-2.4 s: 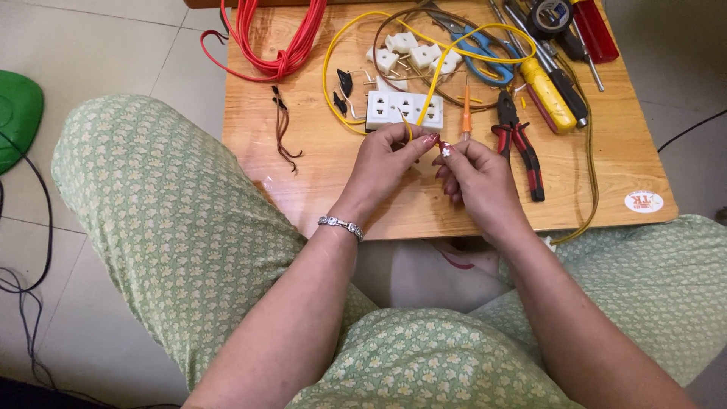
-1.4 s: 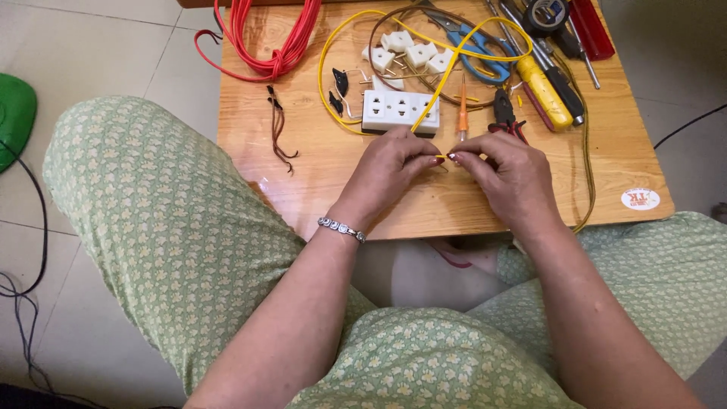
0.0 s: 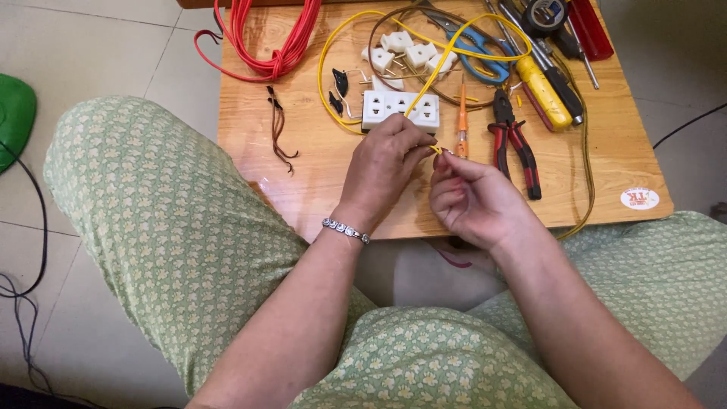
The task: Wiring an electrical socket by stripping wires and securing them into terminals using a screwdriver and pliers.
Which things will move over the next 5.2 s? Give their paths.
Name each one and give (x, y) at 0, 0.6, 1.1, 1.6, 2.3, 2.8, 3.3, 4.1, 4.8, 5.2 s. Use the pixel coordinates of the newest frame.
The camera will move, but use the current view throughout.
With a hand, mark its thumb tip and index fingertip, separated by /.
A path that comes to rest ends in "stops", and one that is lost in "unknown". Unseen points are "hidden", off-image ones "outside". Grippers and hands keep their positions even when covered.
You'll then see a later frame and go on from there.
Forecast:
white three-outlet socket: (401, 109) (401, 109) (401, 109) (401, 109) (401, 109) (401, 109) (401, 109) (401, 109) (404, 107) (434, 115)
left hand: (429, 151)/(432, 144) (427, 150)/(428, 143) (429, 149)/(428, 143) (428, 152)/(429, 146) (428, 153)/(427, 147) (428, 149)/(428, 144) (430, 149)/(429, 142) (429, 149)/(428, 143) (399, 120)/(366, 85) (386, 123)/(386, 100)
right hand: (445, 155)/(440, 157) (445, 160)/(448, 160) (452, 155)/(440, 165) (452, 156)/(444, 171) (445, 160)/(442, 169) (467, 145)/(441, 159) (469, 138)/(463, 135) (458, 137)/(448, 150) (460, 134)/(452, 139) (475, 137)/(461, 143)

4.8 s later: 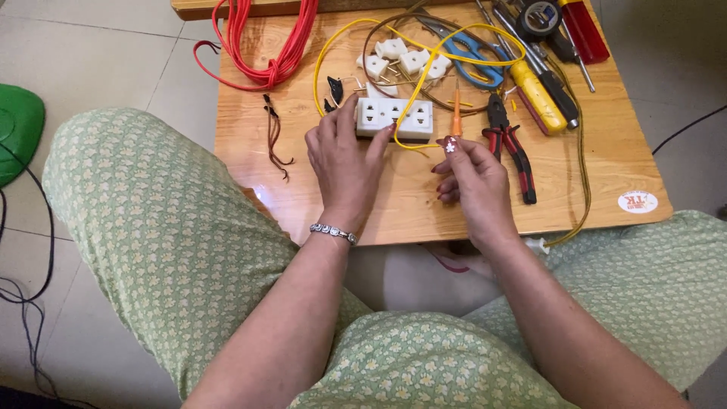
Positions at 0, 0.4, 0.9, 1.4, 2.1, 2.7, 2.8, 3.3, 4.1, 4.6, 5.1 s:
yellow wire: (434, 52) (436, 56) (442, 52) (446, 54) (449, 56) (401, 41) stops
white three-outlet socket: (394, 117) (422, 125) (425, 119) (425, 119) (425, 119) (425, 119) (425, 119) (410, 114) (389, 120) (383, 100) (383, 100)
white two-pin plug: (381, 91) (381, 91) (381, 91) (386, 95) (365, 88) (349, 118) (357, 120) (368, 137) (360, 126) (386, 118) (381, 116)
orange tester screwdriver: (457, 117) (457, 117) (457, 117) (457, 117) (457, 117) (457, 117) (457, 117) (457, 117) (457, 117) (458, 128) (430, 128)
left hand: (392, 129)/(359, 96) (380, 132)/(380, 110) (370, 108)/(358, 88) (377, 105)/(376, 78) (373, 101)/(350, 75) (353, 119)/(331, 113) (359, 123)/(329, 109) (360, 122)/(347, 120) (363, 121)/(324, 95) (392, 135)/(372, 109) (384, 126)/(370, 111)
right hand: (452, 142)/(445, 146) (468, 144)/(455, 151) (456, 150)/(447, 155) (439, 167)/(431, 167) (440, 161)/(431, 165) (404, 147)/(410, 125) (413, 154)/(411, 139) (417, 145)/(446, 88) (390, 158)/(425, 113) (454, 155)/(469, 134) (424, 139)/(421, 138)

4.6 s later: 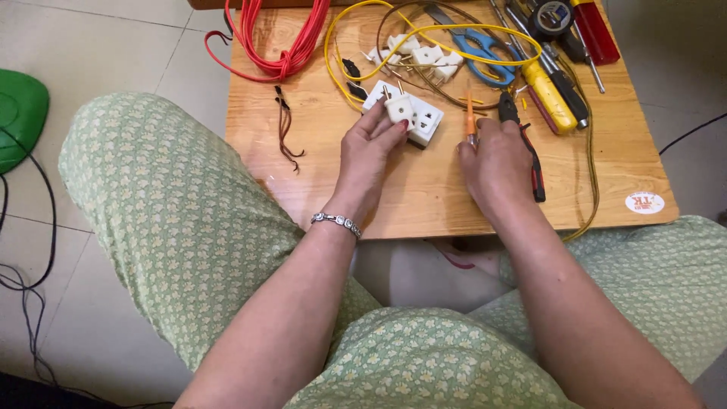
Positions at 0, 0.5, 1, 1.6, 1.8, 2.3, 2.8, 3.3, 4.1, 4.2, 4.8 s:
orange tester screwdriver: (470, 120) (444, 120) (438, 131) (437, 138) (432, 138) (437, 141) (445, 147) (438, 140) (437, 137) (444, 138) (437, 138)
left hand: (403, 127)/(383, 100) (395, 117)/(380, 103) (395, 114)/(385, 100) (396, 121)/(391, 110) (398, 120)/(394, 109) (402, 123)/(394, 104) (408, 128)/(403, 106) (405, 133)/(403, 112) stops
right hand: (464, 149)/(480, 128) (435, 131)/(432, 131) (435, 144)/(431, 139) (453, 153)/(442, 155) (450, 152)/(439, 157) (457, 151)/(445, 155) (454, 147)/(430, 154) (449, 153)/(442, 154) (454, 146)/(458, 154) (447, 152)/(454, 137) (450, 147)/(461, 146)

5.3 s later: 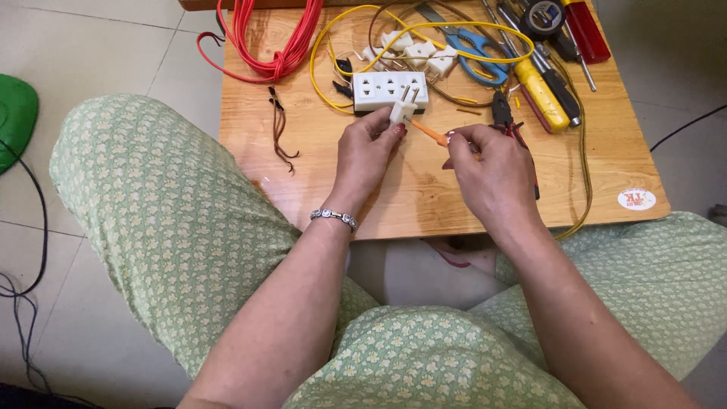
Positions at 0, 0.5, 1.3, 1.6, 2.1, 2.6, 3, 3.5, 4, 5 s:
orange tester screwdriver: (437, 136) (439, 141) (456, 131) (443, 133) (456, 131) (460, 129) (462, 125) (468, 120) (459, 112) (463, 113)
right hand: (451, 142)/(446, 145) (457, 144)/(451, 171) (458, 145)/(468, 119) (454, 135)/(461, 144) (469, 146)/(468, 126) (473, 146)/(474, 126) (481, 136)/(468, 123) (487, 134)/(484, 114) (480, 115)/(470, 109) (475, 115)/(473, 105)

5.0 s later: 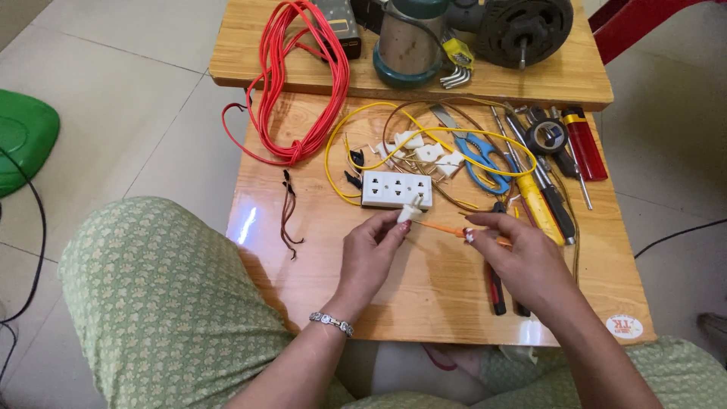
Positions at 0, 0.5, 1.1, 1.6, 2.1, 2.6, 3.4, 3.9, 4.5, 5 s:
white two-pin plug: (409, 214) (409, 218) (416, 213) (412, 213) (421, 231) (417, 210) (401, 209) (403, 210) stops
orange tester screwdriver: (459, 232) (462, 245) (453, 244) (464, 246) (449, 239) (441, 229) (450, 243) (434, 263) (432, 260) (444, 252)
left hand: (405, 227)/(403, 213) (407, 232)/(404, 217) (410, 221)/(408, 213) (404, 219)/(403, 210) (422, 249)/(424, 214) (412, 221)/(409, 209) (390, 212)/(393, 203) (390, 212)/(394, 203) (393, 212)/(397, 202) (396, 214)/(400, 204)
right hand: (469, 239)/(469, 223) (467, 265)/(465, 242) (463, 261)/(463, 246) (472, 261)/(473, 249) (453, 258)/(461, 238) (451, 240)/(450, 229) (458, 260)/(467, 257) (441, 278)/(440, 277) (443, 276)/(439, 276) (452, 261)/(452, 266)

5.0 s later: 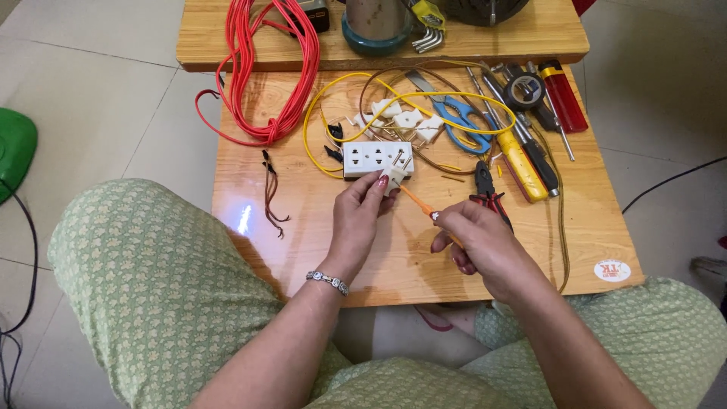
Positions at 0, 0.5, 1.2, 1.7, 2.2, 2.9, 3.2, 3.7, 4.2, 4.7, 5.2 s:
white two-pin plug: (393, 176) (394, 175) (393, 175) (393, 174) (392, 175) (390, 175) (391, 176) (401, 178) (407, 184) (407, 185) (419, 201)
orange tester screwdriver: (429, 211) (435, 202) (437, 202) (441, 200) (441, 200) (441, 201) (443, 204) (448, 206) (452, 215) (455, 205) (439, 192)
left hand: (381, 180)/(385, 171) (382, 178)/(386, 170) (386, 180)/(387, 171) (387, 181)/(385, 170) (386, 179)/(385, 170) (384, 178)/(382, 169) (383, 179)/(382, 169) (398, 188)/(393, 176) (403, 191)/(395, 181) (405, 196)/(399, 182) (416, 213)/(417, 193)
right hand: (437, 219)/(438, 225) (441, 213)/(439, 205) (440, 215)/(438, 199) (444, 212)/(448, 204) (450, 208)/(446, 197) (448, 217)/(438, 193) (452, 215)/(443, 196) (452, 218)/(451, 202) (461, 234)/(459, 219) (457, 220)/(463, 207) (437, 208)/(449, 191)

